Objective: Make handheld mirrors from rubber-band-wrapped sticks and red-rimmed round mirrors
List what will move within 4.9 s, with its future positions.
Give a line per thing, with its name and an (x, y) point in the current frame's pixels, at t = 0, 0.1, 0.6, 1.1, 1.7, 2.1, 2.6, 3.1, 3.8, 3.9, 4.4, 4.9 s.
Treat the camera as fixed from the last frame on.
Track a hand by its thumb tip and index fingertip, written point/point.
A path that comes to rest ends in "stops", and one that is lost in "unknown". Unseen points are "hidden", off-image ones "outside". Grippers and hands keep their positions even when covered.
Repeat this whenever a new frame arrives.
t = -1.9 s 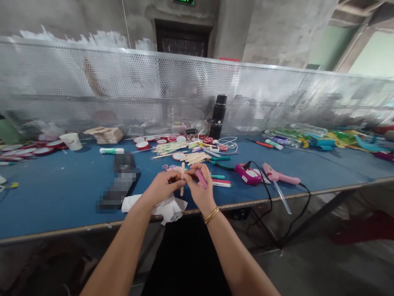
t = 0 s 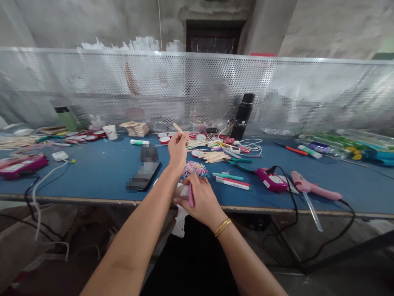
wooden craft stick: (181, 132) (181, 133) (188, 142) (200, 153) (200, 173) (195, 168) (192, 169) (191, 173) (191, 174) (190, 173) (188, 174) (187, 169)
pink marker pen: (191, 195) (189, 199) (194, 201) (238, 181) (226, 178) (210, 179) (199, 171) (199, 173) (199, 172) (199, 172) (196, 169) (194, 173)
white paper tissue: (181, 201) (182, 202) (186, 201) (178, 190) stops
red-rimmed round mirror: hidden hidden hidden hidden hidden hidden hidden (234, 149) (218, 135) (209, 141) hidden hidden
left hand: (187, 133)/(188, 138) (187, 135)/(187, 140) (197, 138)/(195, 145) (205, 153)/(203, 160) (205, 177)/(198, 184) (205, 172)/(200, 179) (201, 173)/(195, 184) (199, 178)/(192, 187) (197, 178)/(191, 188) (197, 178)/(191, 188) (195, 174)/(191, 184) (201, 173)/(195, 180)
right hand: (184, 194)/(184, 186) (183, 198)/(182, 189) (185, 200)/(187, 189) (235, 170)/(222, 168) (219, 171)/(217, 168) (211, 174)/(206, 164) (226, 153)/(220, 144) (241, 151)/(235, 147) (220, 141)/(214, 133) (209, 146)/(205, 139) (211, 144)/(208, 141) (201, 179)/(188, 161)

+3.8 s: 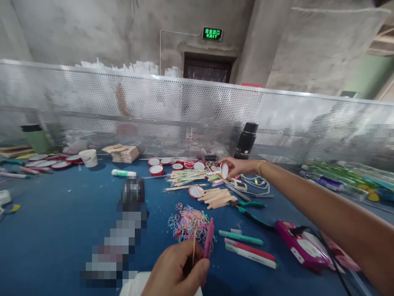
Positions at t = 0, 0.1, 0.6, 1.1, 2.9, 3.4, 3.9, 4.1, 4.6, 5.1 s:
wooden craft stick: (195, 244) (194, 243) (191, 246) (192, 252) (211, 262) (213, 258) (217, 249) (218, 245) (214, 263) (214, 262)
pink marker pen: (208, 243) (208, 241) (203, 238) (202, 256) (236, 260) (237, 260) (240, 262) (241, 263) (239, 260) (241, 264)
red-rimmed round mirror: (225, 170) (214, 177) hidden hidden hidden hidden hidden hidden hidden hidden
left hand: (206, 259)/(196, 275) (206, 258)/(195, 274) (203, 250)/(197, 269) (219, 273)/(203, 269) unknown
right hand: (228, 179)/(219, 166) (215, 184)/(209, 174) (218, 184)/(213, 178) (213, 261)/(191, 226) (214, 248)/(222, 241) (216, 248)/(222, 240) stops

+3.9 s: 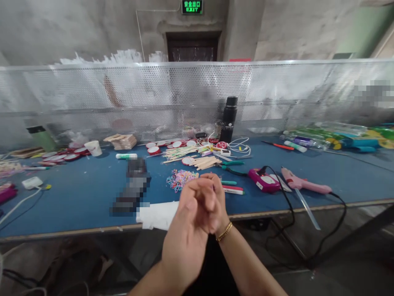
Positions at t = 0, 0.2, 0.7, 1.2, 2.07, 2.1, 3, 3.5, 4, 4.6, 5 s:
wooden craft stick: (196, 184) (196, 181) (194, 191) (195, 191) (194, 192) (194, 192) (195, 191) (195, 190) (194, 189) (197, 191) (197, 191)
pink marker pen: (211, 188) (211, 188) (211, 187) (211, 189) (211, 188) (211, 188) (211, 189) (212, 188) (215, 186) (215, 191) (216, 195)
left hand: (193, 213)/(211, 209) (192, 199)/(192, 182) (186, 206)/(176, 185) (178, 201)/(173, 188) (178, 206)/(173, 192) (178, 207)/(173, 192) (182, 212)/(174, 194) (177, 192)/(170, 180) (196, 194)/(195, 195) (205, 189)/(200, 195) (204, 192)/(201, 202)
right hand: (197, 184)/(201, 180) (197, 183)/(202, 179) (196, 183)/(202, 179) (196, 183)/(202, 180) (196, 184)/(202, 180) (196, 183)/(202, 180) (196, 184)/(202, 180) (197, 183)/(203, 178) (198, 185)/(203, 176) (206, 185)/(206, 185) (208, 189)/(205, 187)

